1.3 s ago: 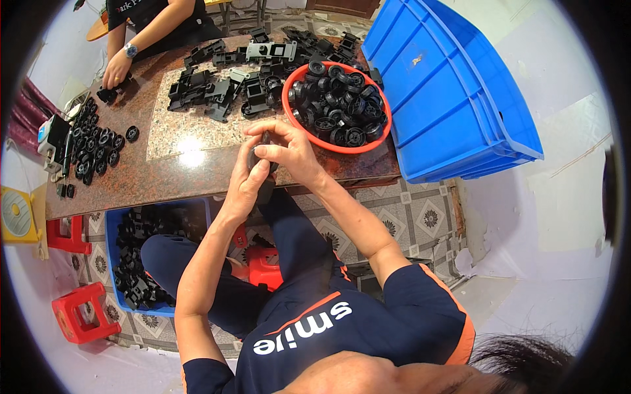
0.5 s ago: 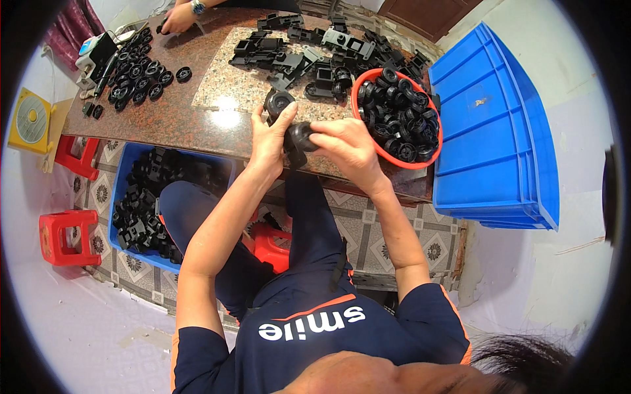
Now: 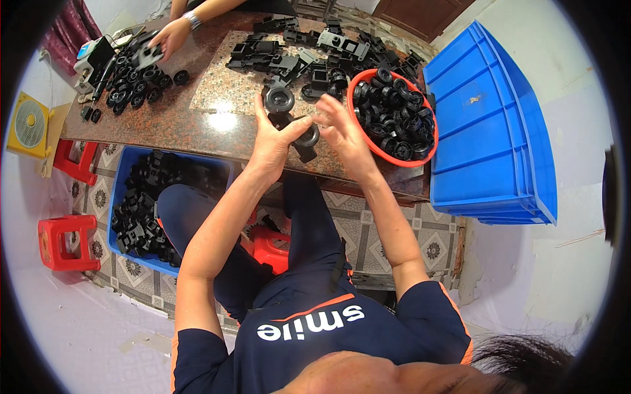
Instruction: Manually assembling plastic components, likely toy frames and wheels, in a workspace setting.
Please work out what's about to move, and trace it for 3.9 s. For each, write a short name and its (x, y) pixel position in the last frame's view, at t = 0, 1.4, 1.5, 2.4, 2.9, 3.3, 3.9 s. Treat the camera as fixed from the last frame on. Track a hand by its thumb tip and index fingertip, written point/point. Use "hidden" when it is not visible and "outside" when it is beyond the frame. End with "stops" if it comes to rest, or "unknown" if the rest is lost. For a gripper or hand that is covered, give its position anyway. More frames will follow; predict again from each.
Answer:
black toy car chassis: (291, 126) (301, 158) (302, 155) (307, 160) (289, 143) (286, 134) (287, 137)
black toy wheel: (305, 135) (308, 179) (308, 177) hidden hidden hidden hidden
black toy wheel: hidden hidden (383, 81) (312, 141) (280, 113) stops
left hand: (310, 122)/(262, 98) (313, 152)/(301, 114) (317, 151)/(299, 111) (322, 143)/(316, 118) (283, 108)/(285, 110) (279, 106)/(268, 101) (285, 108)/(262, 101)
right hand: (320, 136)/(316, 109) (378, 78)/(379, 68) (376, 80)/(379, 72) (321, 133)/(308, 120) (393, 97)/(402, 96) (314, 148)/(307, 131) (308, 150)/(303, 130)

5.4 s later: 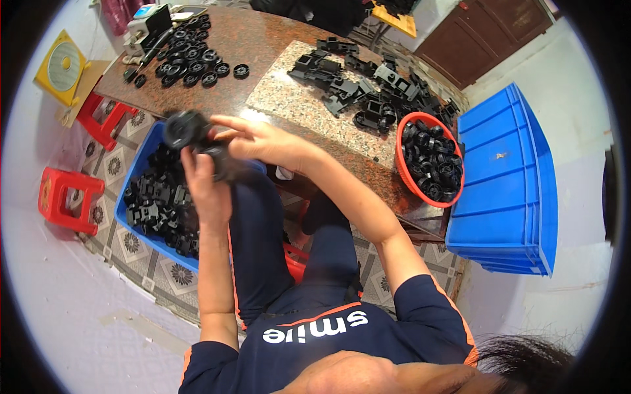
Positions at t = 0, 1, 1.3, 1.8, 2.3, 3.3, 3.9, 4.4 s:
dark grey toy car chassis: hidden (323, 133) (348, 156) (359, 164) (355, 166) (351, 159) (351, 150) (357, 148)
black toy wheel: hidden hidden (419, 138) (378, 154) (374, 155) (361, 139) (356, 129) (357, 125)
black toy wheel: hidden hidden hidden hidden hidden (419, 132) (361, 166) (361, 167)
left hand: (203, 156)/(191, 134) (337, 113)/(331, 113) (365, 155)/(355, 139) (377, 165)/(364, 142) (378, 166)/(362, 143) (362, 138)/(355, 136) (358, 130)/(344, 123) (372, 150)/(350, 122)
right hand: (227, 144)/(223, 112) (385, 139)/(383, 126) (424, 147)/(425, 136) (385, 154)/(387, 146) (381, 157)/(384, 152) (419, 131)/(425, 125) (370, 167)/(364, 154) (373, 165)/(365, 147)

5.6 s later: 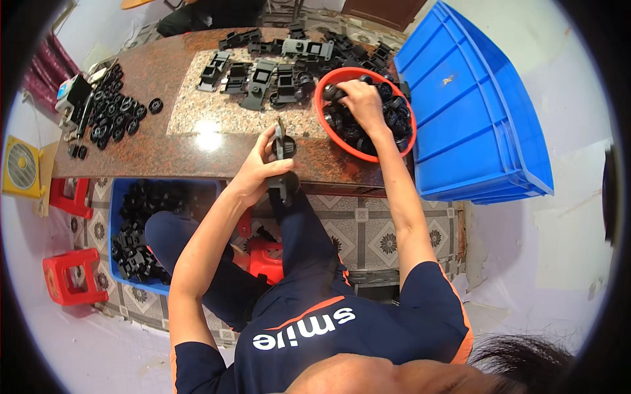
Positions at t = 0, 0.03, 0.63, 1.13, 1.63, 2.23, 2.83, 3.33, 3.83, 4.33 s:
dark grey toy car chassis: (281, 163) (282, 160) (278, 156) (285, 172) (268, 148) (269, 143) (195, 166) (149, 221) hidden hidden
large black toy car chassis: hidden hidden hidden hidden hidden hidden hidden hidden (248, 118) (273, 142)
black toy wheel: (332, 94) (343, 92) (287, 145) (290, 151) (259, 122) (259, 121) (188, 141) hidden hidden hidden
black toy wheel: hidden hidden hidden hidden (317, 115) (282, 153) (220, 179) hidden hidden hidden
left hand: (291, 164)/(282, 128) (294, 164)/(281, 127) (297, 161)/(274, 122) (295, 156)/(287, 129) (258, 121)/(249, 119) (260, 120)/(248, 114) (222, 185)/(167, 153) (158, 224)/(142, 230) (260, 129)/(237, 82) (292, 139)/(262, 112)
right hand: (344, 102)/(340, 85) (347, 101)/(344, 85) (295, 144)/(294, 134) (299, 150)/(289, 128) (328, 127)/(325, 117) (291, 146)/(289, 127) (224, 177)/(208, 157) (263, 68)/(276, 47) (268, 76)/(265, 77) (341, 95)/(342, 84)

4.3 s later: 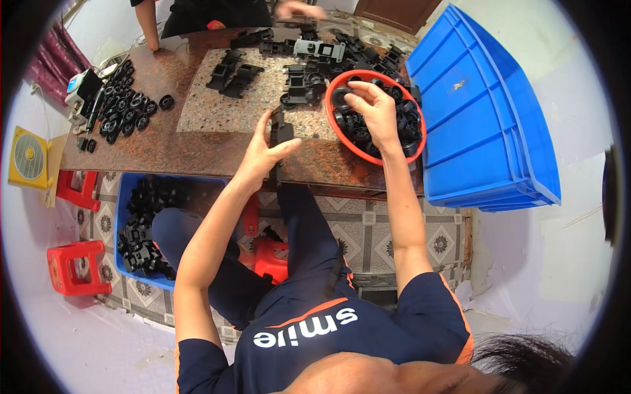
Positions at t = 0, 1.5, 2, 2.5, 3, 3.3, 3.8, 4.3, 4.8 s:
large black toy car chassis: (280, 143) (280, 142) (277, 141) (281, 141) (288, 154) (291, 150) (270, 140) (271, 141) (279, 136)
black toy wheel: (342, 97) (297, 130) (300, 129) (296, 131) (293, 146) (297, 139) (268, 114) (267, 116) (272, 114)
black toy wheel: hidden hidden hidden hidden hidden hidden (345, 100) (280, 154) (294, 153)
left hand: (299, 141)/(269, 114) (303, 148)/(269, 114) (304, 146)/(265, 109) (305, 145)/(266, 110) (303, 151)/(289, 120) (295, 139)/(290, 124) (259, 111)/(258, 113) (259, 110)/(261, 108) (291, 142)/(255, 109)
right hand: (348, 97)/(349, 86) (306, 129)/(308, 124) (309, 126)/(313, 124) (304, 133)/(309, 128) (303, 144)/(293, 116) (320, 119)/(316, 109) (347, 107)/(351, 99) (286, 151)/(283, 144) (298, 145)/(289, 133)

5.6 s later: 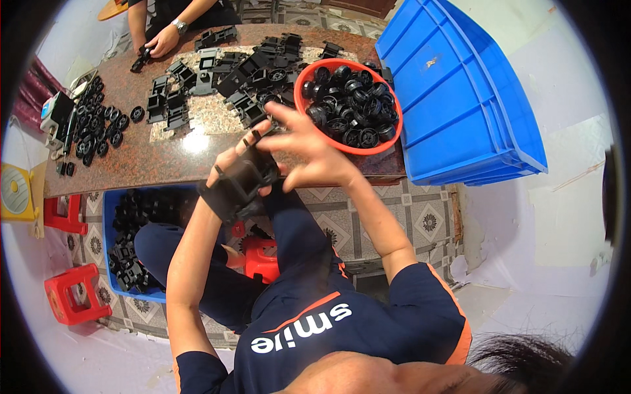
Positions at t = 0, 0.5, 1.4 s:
large black toy car chassis: (240, 179) (266, 163) (278, 173)
black toy wheel: hidden (318, 102) (275, 147)
left hand: (227, 140)/(264, 125) (284, 161)/(260, 115) (276, 152)/(268, 123)
right hand: (282, 164)/(274, 131) (326, 105)/(326, 93) (284, 142)/(266, 123)

